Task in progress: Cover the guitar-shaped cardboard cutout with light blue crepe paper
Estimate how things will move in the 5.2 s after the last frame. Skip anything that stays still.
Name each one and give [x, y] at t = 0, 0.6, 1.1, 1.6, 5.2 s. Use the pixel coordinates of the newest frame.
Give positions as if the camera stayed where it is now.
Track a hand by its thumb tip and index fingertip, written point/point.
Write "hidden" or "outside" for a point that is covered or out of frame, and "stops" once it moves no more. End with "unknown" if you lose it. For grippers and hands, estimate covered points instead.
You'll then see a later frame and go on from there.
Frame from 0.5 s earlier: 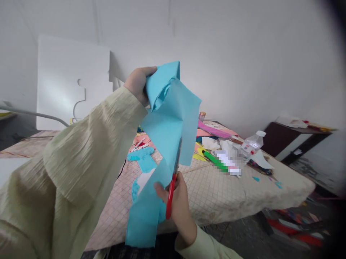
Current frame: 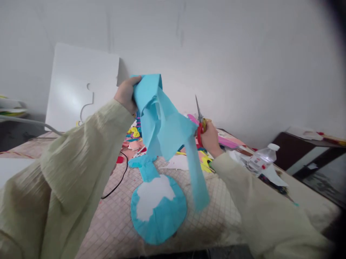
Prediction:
light blue crepe paper sheet: [165, 122] [180, 182] [165, 202] [164, 190] [164, 176]
scissors with red and yellow handles: [201, 122] [209, 142] outside [221, 215] [194, 244]
left hand: [145, 78]/[147, 77] [145, 175]/[142, 169] [137, 207]/[133, 196] unknown
right hand: [197, 128]/[199, 126] [203, 146]/[205, 146] [225, 252]/[226, 251] [206, 214]/[213, 217] [186, 247]/outside

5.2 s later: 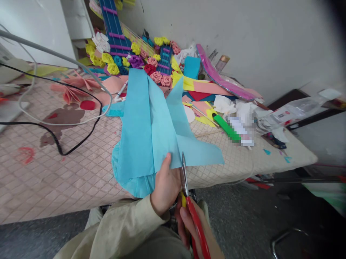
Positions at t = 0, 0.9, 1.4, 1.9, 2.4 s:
right hand: [179, 204]/[177, 215] [183, 206]/[175, 216] stops

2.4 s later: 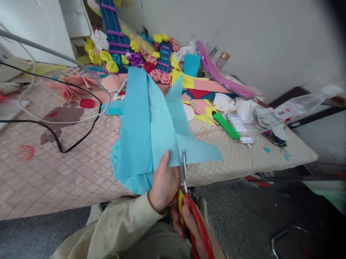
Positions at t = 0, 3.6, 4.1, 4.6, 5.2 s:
left hand: [167, 150]/[177, 140] [166, 156]/[179, 146] [168, 158]/[180, 147] [168, 158]/[177, 148] [167, 159]/[179, 151]
right hand: [181, 205]/[173, 209] [184, 198]/[177, 208] unknown

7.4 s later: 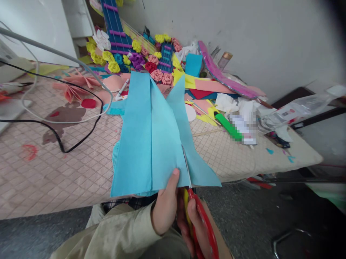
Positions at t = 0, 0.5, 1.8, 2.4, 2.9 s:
light blue crepe paper sheet: [154, 140] [154, 140] [152, 140] [134, 132] [134, 132]
scissors with red and yellow handles: [191, 191] [192, 190] [195, 183] [217, 170] [229, 148]
left hand: [175, 168]/[175, 167] [174, 170]/[174, 167] [175, 171]/[178, 162] [120, 181]/[135, 154] [116, 186]/[118, 159]
right hand: [188, 196]/[174, 197] [188, 193]/[177, 205] [197, 185]/[188, 205] [223, 169]/[203, 182] [223, 154]/[224, 161]

